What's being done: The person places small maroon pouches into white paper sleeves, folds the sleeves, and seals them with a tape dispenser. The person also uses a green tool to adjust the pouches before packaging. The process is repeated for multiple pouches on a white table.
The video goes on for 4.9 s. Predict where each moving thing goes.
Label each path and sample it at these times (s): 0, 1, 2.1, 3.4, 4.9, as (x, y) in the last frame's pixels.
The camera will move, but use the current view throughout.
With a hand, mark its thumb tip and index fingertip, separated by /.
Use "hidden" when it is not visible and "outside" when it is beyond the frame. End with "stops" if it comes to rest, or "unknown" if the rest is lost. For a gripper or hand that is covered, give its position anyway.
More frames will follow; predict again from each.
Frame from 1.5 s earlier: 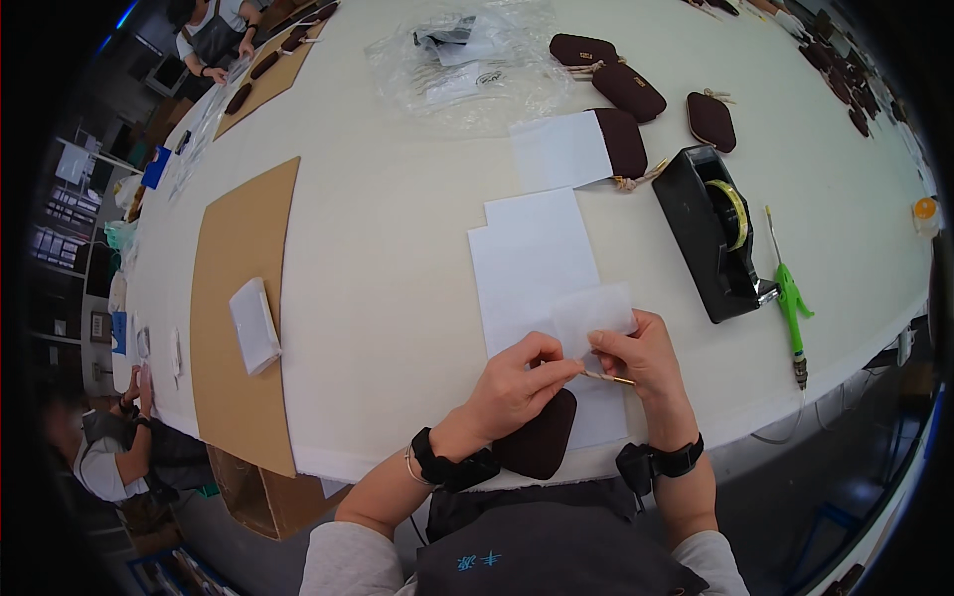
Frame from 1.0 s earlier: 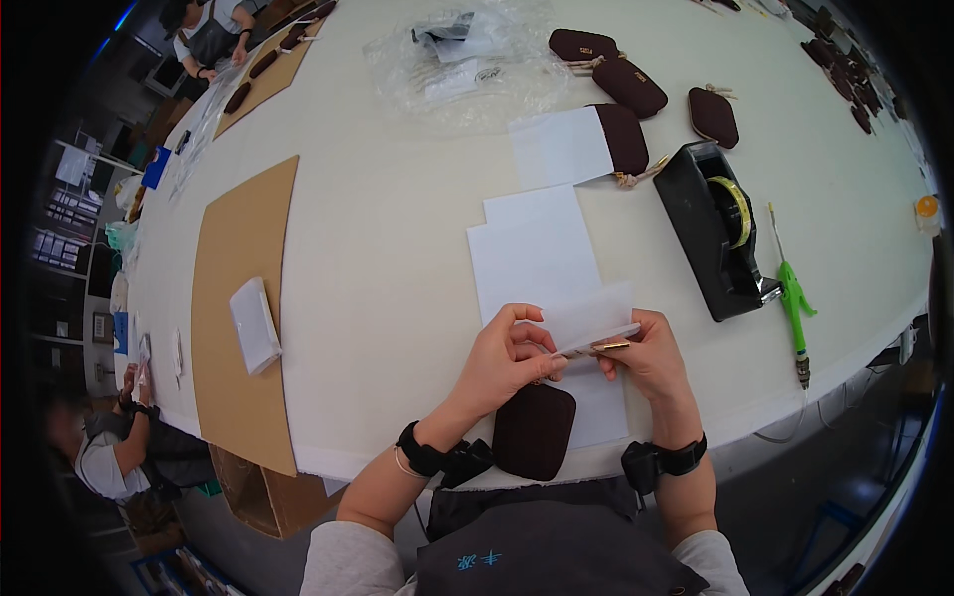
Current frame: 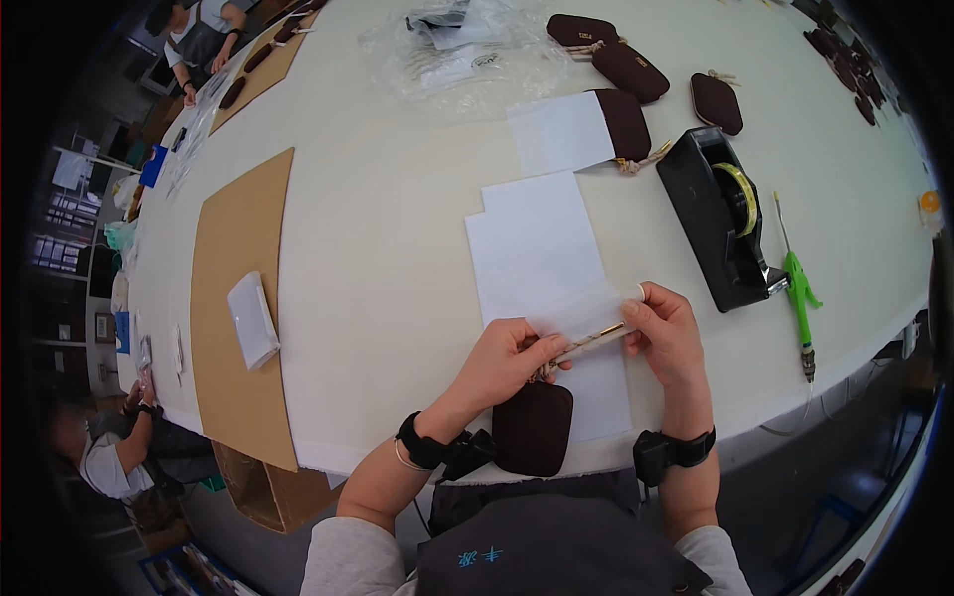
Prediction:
maroon zip pouch: (532, 428) (535, 434) (530, 433) (539, 421) (557, 431)
small white tissue sheet: (577, 316) (580, 314) (576, 323) (584, 334) (605, 338)
left hand: (564, 340)/(566, 349) (571, 341)/(573, 335) (559, 337)/(562, 336) (557, 339)/(551, 329) (564, 352)/(571, 351)
right hand: (621, 304)/(618, 311) (595, 327)/(599, 324) (587, 340)/(587, 339) (588, 334)/(586, 315) (587, 341)/(584, 334)

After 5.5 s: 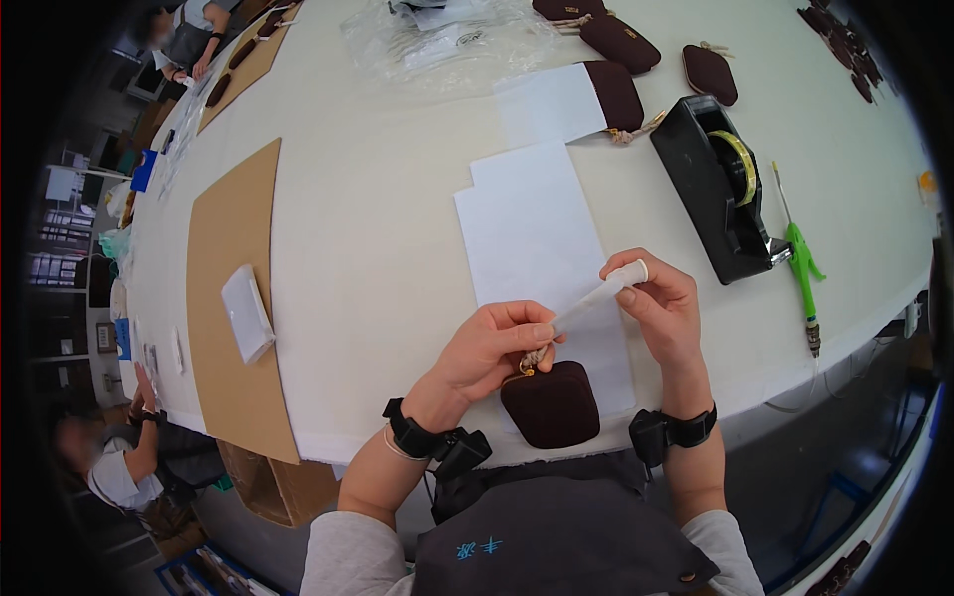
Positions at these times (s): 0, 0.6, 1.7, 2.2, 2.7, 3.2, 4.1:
small white tissue sheet: (590, 301) (588, 305) (578, 310) (576, 325) (583, 330) (570, 322) (574, 310)
left hand: (544, 326)/(553, 328) (558, 335)/(560, 323) (548, 323)/(546, 318) (541, 326)/(546, 329) (558, 337)/(555, 326) (551, 335)/(539, 319) (553, 326)/(541, 312)
right hand: (616, 294)/(612, 278) (600, 309)/(589, 305) (592, 319)/(588, 312) (595, 328)/(595, 324) (609, 328)/(597, 328) (765, 262)/(767, 242) (771, 273)/(789, 261)

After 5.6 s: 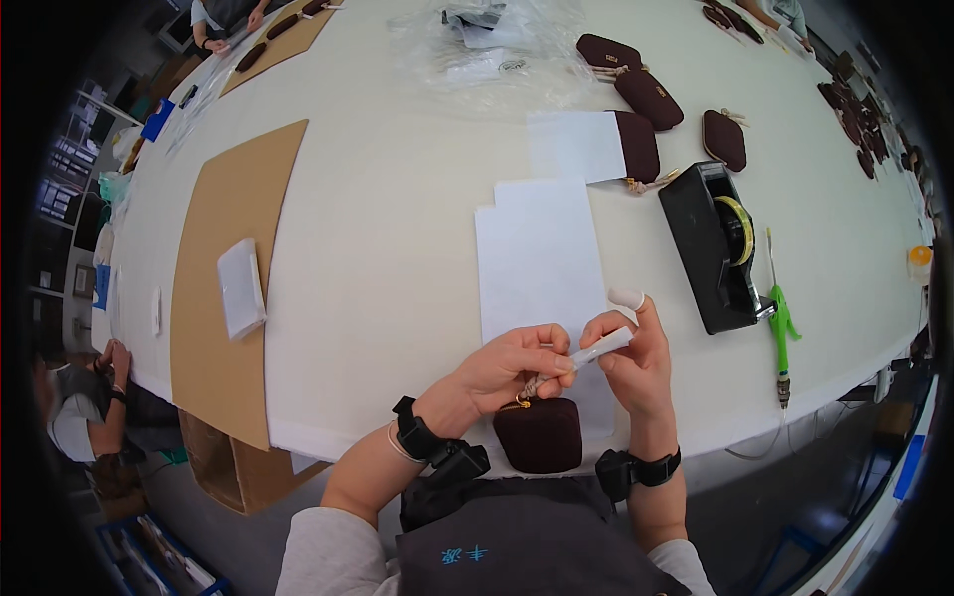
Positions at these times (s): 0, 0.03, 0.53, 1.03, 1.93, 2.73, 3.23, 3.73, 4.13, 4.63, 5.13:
maroon zip pouch: (538, 435) (540, 435) (532, 375) (564, 344) (537, 327) (538, 333) (548, 325) (548, 326) (544, 324) stops
small white tissue sheet: (599, 347) (601, 346) (529, 261) (462, 292) (430, 296) (422, 303) hidden hidden hidden (512, 411) (544, 388)
large white tissue sheet: (544, 298) (544, 298) (544, 298) (544, 298) (532, 275) (539, 347) (549, 341) (545, 337) (538, 331) stops
left hand: (563, 360)/(556, 353) (564, 360)/(557, 353) (505, 283)/(500, 293) (467, 310)/(457, 302) (524, 372)/(528, 300) (480, 359)/(527, 322) (487, 363)/(500, 349) (483, 361)/(508, 354) (465, 380)/(481, 347) (495, 394)/(504, 384) (512, 379)/(513, 374)
right hand: (595, 352)/(612, 290) (594, 356)/(611, 293) (581, 358)/(586, 293) (583, 347)/(594, 283) (572, 262)/(568, 243) (592, 379)/(569, 369) (602, 388)/(584, 378) (580, 376)/(567, 370) (540, 364)/(542, 353) (540, 366)/(543, 350) (571, 363)/(557, 329)

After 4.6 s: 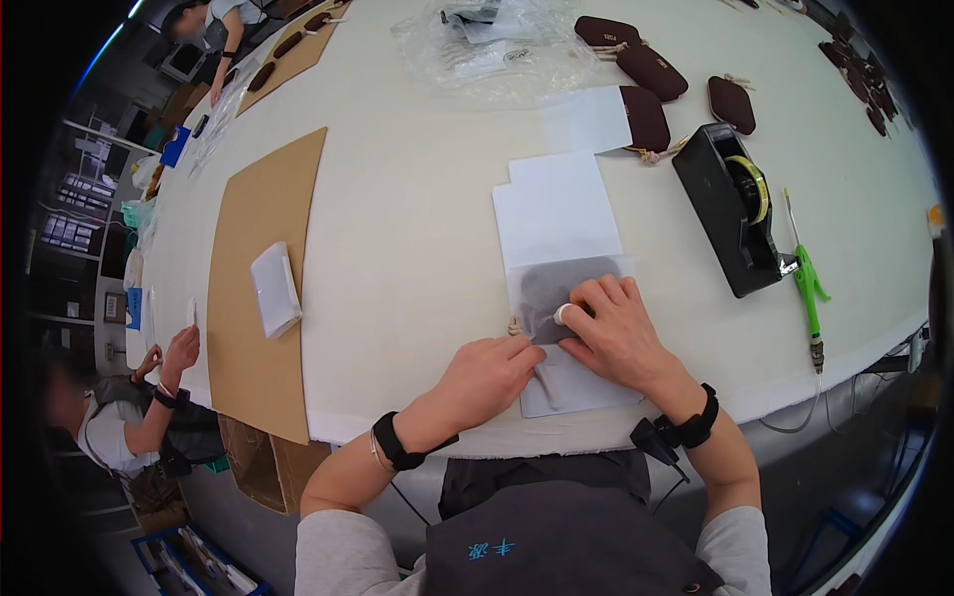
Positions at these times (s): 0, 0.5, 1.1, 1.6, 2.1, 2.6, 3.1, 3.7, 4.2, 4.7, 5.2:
small white tissue sheet: (546, 387) (576, 363) (594, 333) hidden hidden hidden hidden hidden hidden hidden hidden
large white tissue sheet: (565, 305) (568, 309) (589, 307) (592, 314) (592, 311) (574, 291) (571, 290) (575, 285) (573, 282) stops
left hand: (528, 372)/(536, 361) (544, 356)/(544, 351) (572, 341)/(569, 328) (571, 332)/(564, 324) (574, 332)/(565, 323) (546, 325)/(535, 321) (527, 313)/(514, 316) (537, 324)/(552, 297) (551, 357)/(578, 317) stops
right hand: (571, 341)/(571, 323) (601, 336)/(583, 302) (637, 315)/(618, 290) (634, 379)/(634, 358) (623, 350)/(617, 342) (603, 303)/(616, 293) (612, 283)/(622, 270) (613, 281)/(628, 273) (651, 291)/(655, 272) (785, 264)/(791, 238) (797, 273)/(815, 253)

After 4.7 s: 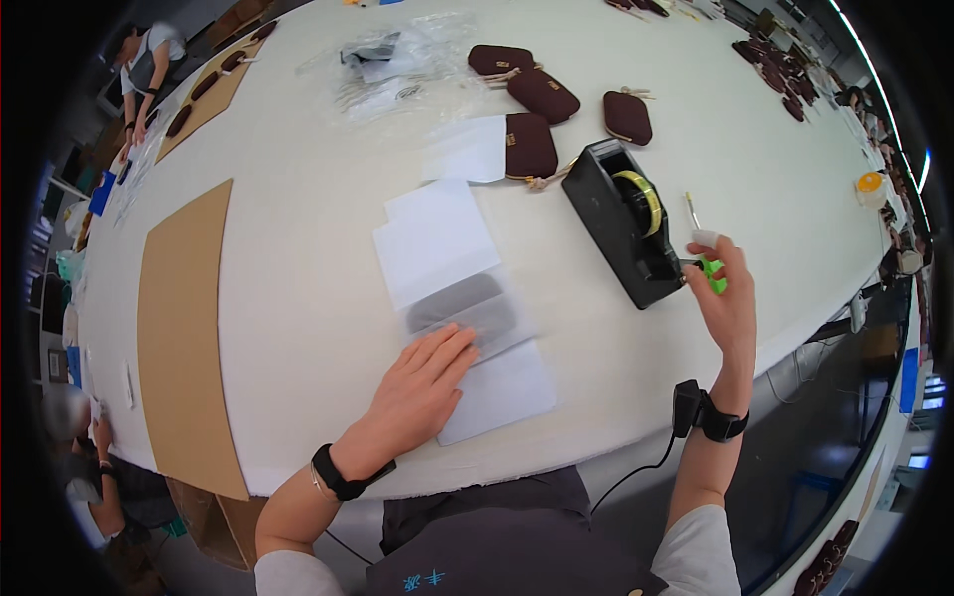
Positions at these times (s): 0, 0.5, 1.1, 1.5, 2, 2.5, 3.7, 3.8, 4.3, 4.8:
maroon zip pouch: (462, 317) (461, 317) (462, 317) (462, 319) (463, 320) (213, 284) (168, 342) stops
large white tissue sheet: (465, 319) (466, 317) (462, 319) (454, 321) (467, 321) (213, 281) (167, 342) stops
maroon zip pouch: (529, 146) (529, 146) (529, 146) (529, 146) (529, 146) (529, 146) (453, 193) (449, 192) (342, 389) (363, 408)
left hand: (452, 393)/(473, 353) (450, 396)/(471, 355) (456, 391)/(475, 355) (464, 389)/(479, 353) (465, 351)/(459, 289) (206, 295)/(211, 285) (484, 257)/(481, 254) (481, 249)/(477, 246) (342, 294)/(348, 315) (367, 377)/(366, 361)
right hand: (689, 270)/(694, 243) (703, 277)/(722, 254) (539, 320)/(557, 286) (481, 312)/(481, 282) (535, 256)/(541, 229) (531, 220)/(534, 180) (549, 307)/(541, 299) (546, 308)/(539, 300) (513, 323)/(505, 302) (511, 317)/(509, 306)

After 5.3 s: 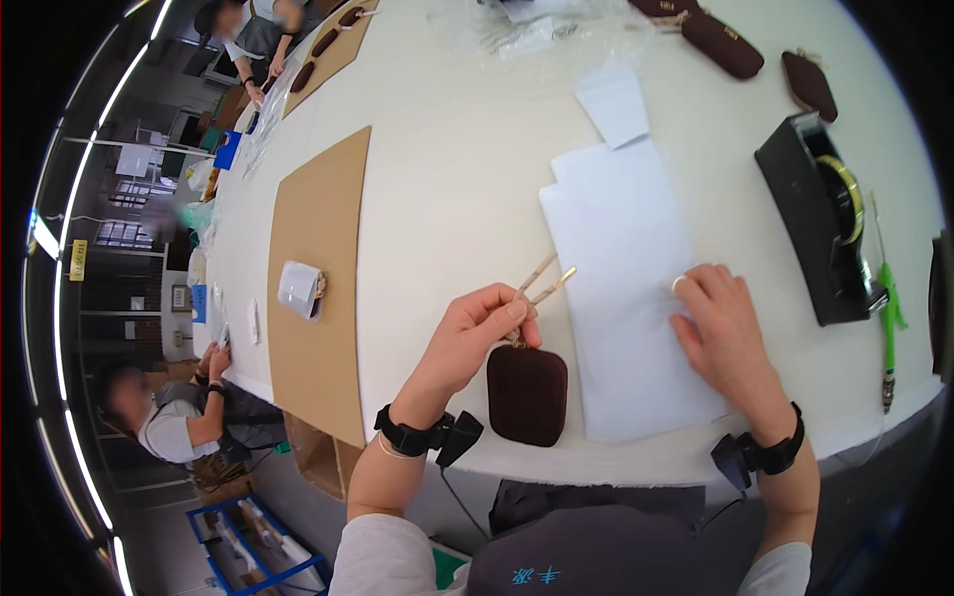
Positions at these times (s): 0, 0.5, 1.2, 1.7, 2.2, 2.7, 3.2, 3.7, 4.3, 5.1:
maroon zip pouch: (528, 395) (563, 399) (564, 399) (571, 402) (577, 407) (587, 411) (584, 416) (581, 426) (589, 427) (586, 435)
small white tissue sheet: (614, 104) (619, 108) (655, 92) (684, 221) (691, 250) (638, 283) (624, 299) (638, 309) (629, 323) (629, 326)
left hand: (521, 304)/(532, 321) (608, 312)/(611, 325) (613, 314)/(619, 325) (613, 311)/(624, 319) (613, 305)/(625, 321) (620, 313)/(636, 315) (599, 345)/(623, 294) (611, 363)/(613, 320) (617, 354)/(627, 334) (613, 344)/(619, 352)
right hand: (686, 314)/(680, 294) (648, 127)/(650, 118) (694, 104)/(693, 93) (718, 237)/(713, 208) (733, 293)/(728, 263) (668, 325)/(662, 281) (656, 347)/(649, 293) (653, 343)/(650, 284) (670, 348)/(645, 296) (692, 350)/(668, 315)

